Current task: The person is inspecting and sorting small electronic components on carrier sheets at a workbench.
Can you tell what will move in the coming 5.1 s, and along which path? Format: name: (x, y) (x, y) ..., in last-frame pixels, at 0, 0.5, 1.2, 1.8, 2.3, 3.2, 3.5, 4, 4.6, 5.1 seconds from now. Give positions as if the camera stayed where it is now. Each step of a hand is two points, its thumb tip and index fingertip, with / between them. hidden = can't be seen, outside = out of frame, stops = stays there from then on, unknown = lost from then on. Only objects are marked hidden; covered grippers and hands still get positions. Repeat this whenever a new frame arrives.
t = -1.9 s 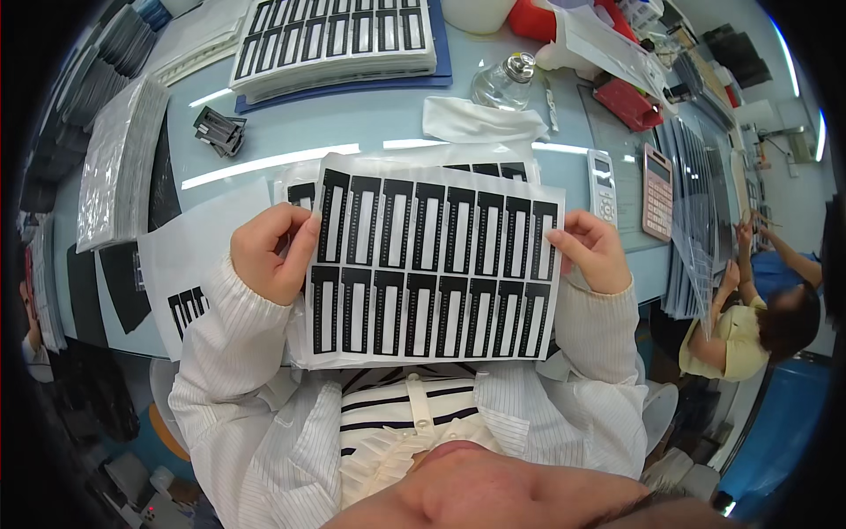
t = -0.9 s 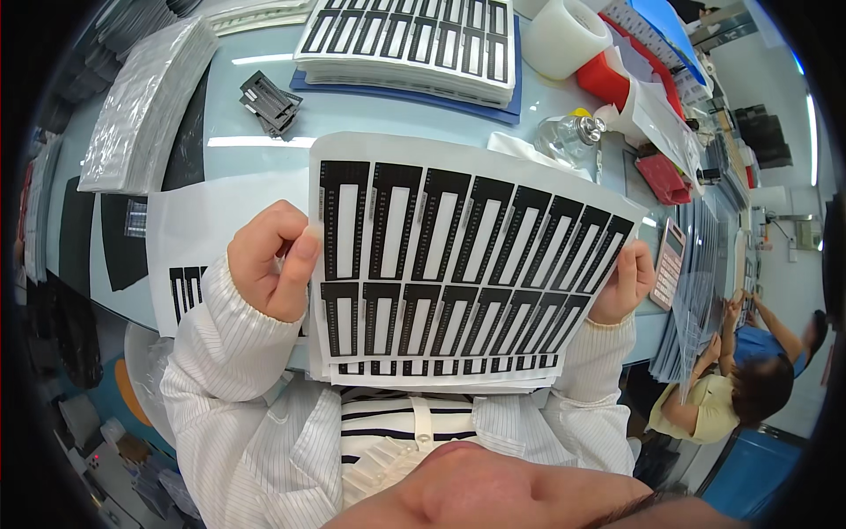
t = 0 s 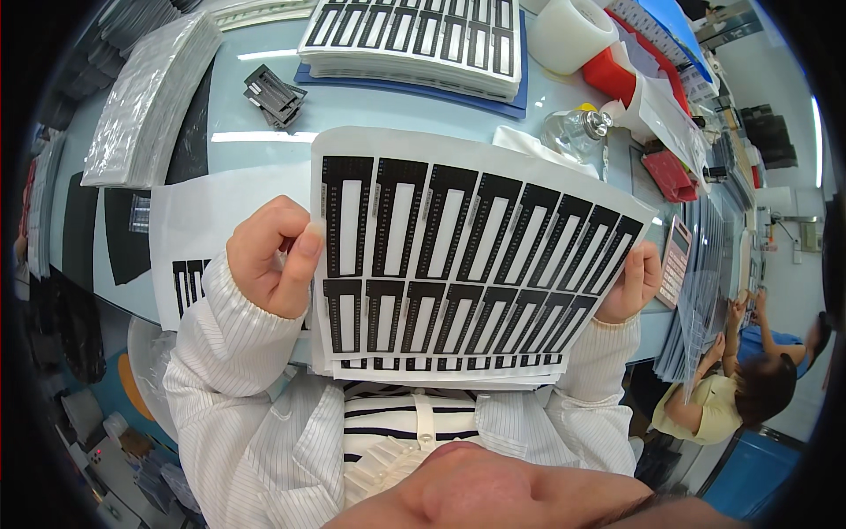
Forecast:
white carrier sheet of black components: (449, 282) (449, 282) (450, 284) (447, 285) (447, 285) (484, 290) (484, 291) (469, 289) (448, 279) (447, 279)
black rectangular frame component: (486, 227) (490, 228) (490, 230) (484, 232) (480, 231) (473, 233) (472, 234) (456, 234) (451, 229) (451, 229)
left hand: (312, 232)/(310, 239) (314, 233)/(313, 240) (312, 233)/(310, 241) (302, 236)/(303, 241) (296, 234)/(296, 239) (284, 235)/(294, 238) (281, 235)/(290, 238) (293, 239)/(285, 255) (397, 274)/(409, 215) (430, 272)/(478, 173)
right hand: (638, 250)/(623, 257) (640, 251)/(623, 260) (639, 253)/(624, 260) (639, 255)/(623, 260) (637, 255)/(623, 262) (633, 258)/(622, 265) (633, 260)/(622, 264) (608, 252)/(602, 259) (573, 229)/(571, 235) (571, 230)/(570, 236)

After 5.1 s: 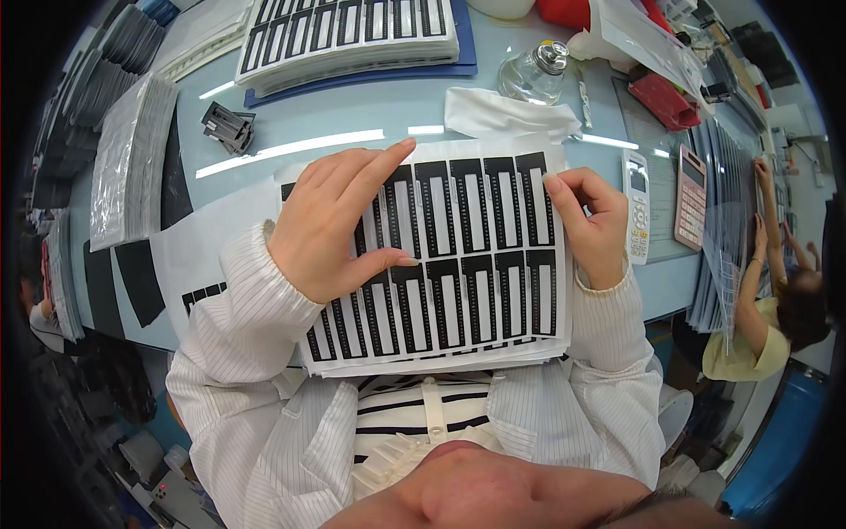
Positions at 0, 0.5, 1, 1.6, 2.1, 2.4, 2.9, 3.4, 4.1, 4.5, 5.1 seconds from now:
black rectangular frame component: (400, 212) (405, 222) (216, 105) (229, 119) hidden hidden hidden hidden hidden hidden hidden
left hand: (395, 257)/(409, 146) (390, 254)/(437, 181) (184, 106)/(166, 82) (212, 121)/(198, 105) (287, 223)/(260, 237) (267, 224)/(253, 242) (234, 231)/(242, 248) stops
right hand: (550, 182)/(552, 188) (554, 177)/(554, 184) (556, 174)/(553, 182) (555, 173)/(551, 179) (545, 180)/(545, 184) (557, 178)/(556, 183) (603, 202)/(598, 206) (605, 200)/(597, 212) unknown

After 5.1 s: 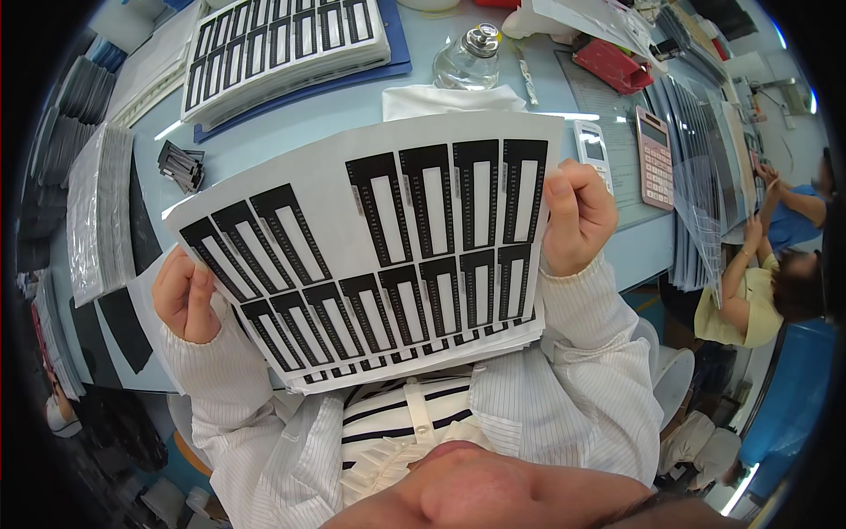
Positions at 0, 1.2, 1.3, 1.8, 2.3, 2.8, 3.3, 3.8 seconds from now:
left hand: (199, 266)/(208, 279) (207, 262)/(212, 275) (210, 257)/(214, 271) (240, 268)/(231, 285) (223, 287)/(219, 308) stops
right hand: (550, 179)/(546, 192) (536, 173)/(533, 181) (530, 170)/(526, 177) (496, 190)/(501, 191) (521, 247)/(533, 254) (528, 255)/(543, 261) stops

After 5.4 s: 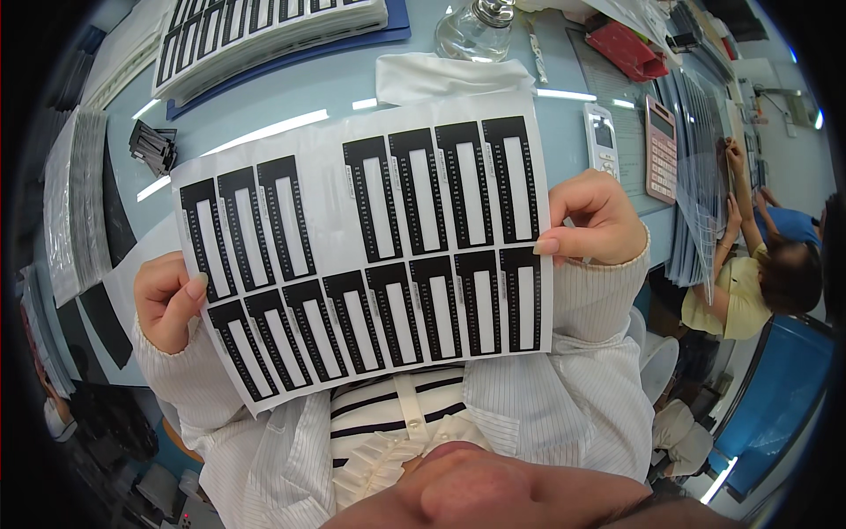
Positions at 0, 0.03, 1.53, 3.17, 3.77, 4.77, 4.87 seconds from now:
white carrier sheet of black components: (365, 266) (365, 266) (369, 269) (375, 265) (378, 262) (369, 214) (367, 199)
left hand: (195, 285)/(193, 308) (195, 284)/(192, 307) (205, 287)/(200, 307) (218, 280)/(215, 311) (217, 280)/(222, 308) (246, 312)/(236, 313) (233, 297)/(223, 303)
right hand: (541, 245)/(555, 251) (542, 245)/(556, 251) (553, 241)/(561, 246) (572, 225)/(573, 233) (576, 220)/(576, 229) (529, 174)/(527, 175) (542, 165)/(539, 162)

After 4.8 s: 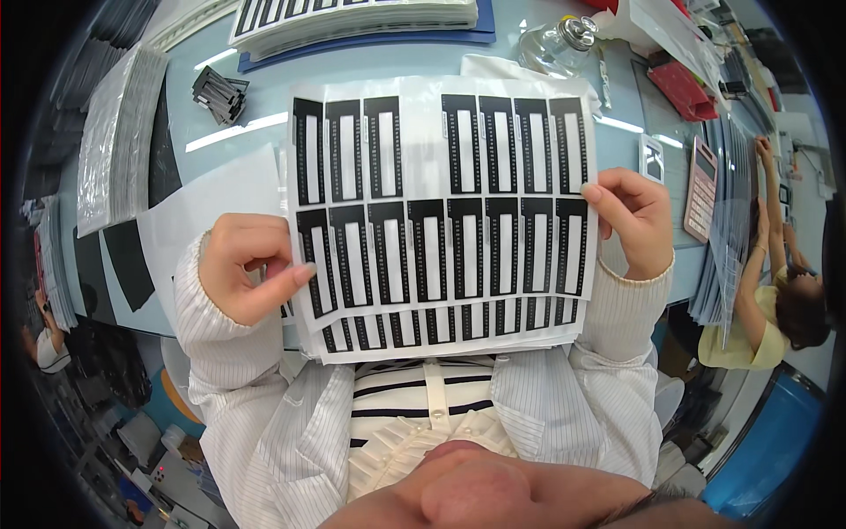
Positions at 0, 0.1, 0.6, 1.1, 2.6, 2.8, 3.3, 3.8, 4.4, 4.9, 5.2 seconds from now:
white carrier sheet of black components: (446, 197) (448, 182) (479, 137) (483, 138) (468, 141) (465, 140) (462, 138) (456, 139) (448, 152) (445, 163) (446, 163)
left hand: (300, 271)/(285, 271) (289, 253)/(274, 258) (279, 223)/(268, 229) (279, 222)/(270, 224) (265, 214)/(257, 222) (261, 212)/(256, 220) (255, 214)/(252, 217) (249, 211)/(248, 219) (236, 214)/(236, 232) (244, 210)/(235, 230) (246, 210)/(237, 229)
right hand: (591, 189)/(587, 190) (604, 182)/(600, 179) (654, 172)/(648, 160) (656, 169)/(649, 158) (649, 174)/(643, 166) (648, 175)/(642, 167) (647, 176)/(639, 169) (642, 180)/(637, 172) (624, 177)/(617, 178) (610, 176)/(603, 185) (611, 174)/(603, 184)

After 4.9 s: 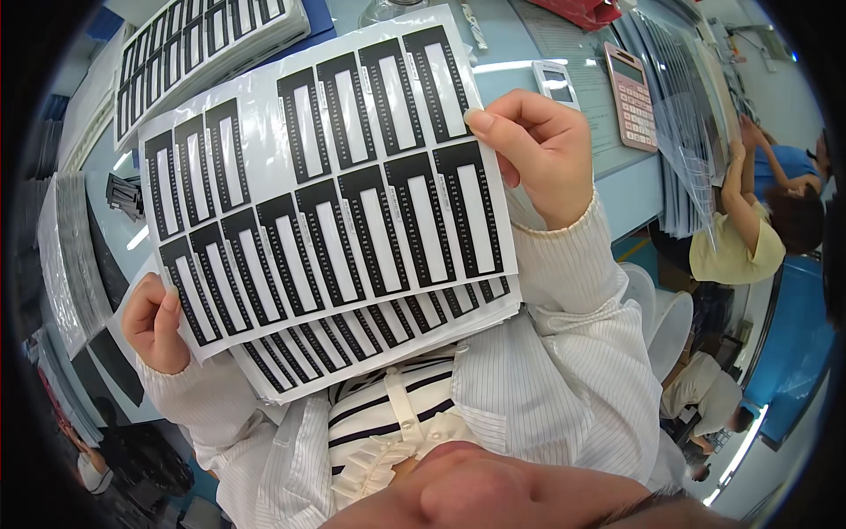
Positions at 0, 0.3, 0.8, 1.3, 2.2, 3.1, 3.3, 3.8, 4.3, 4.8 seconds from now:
white carrier sheet of black components: (295, 189) (296, 189) (297, 191) (297, 192) (300, 192) (298, 195) (300, 194) (301, 194) (318, 186) (302, 191)
right hand: (478, 124)/(478, 135) (478, 121)/(477, 135) (483, 119)/(482, 132) (484, 118)/(484, 134) (488, 116)/(490, 129) (495, 115)/(495, 127) stops

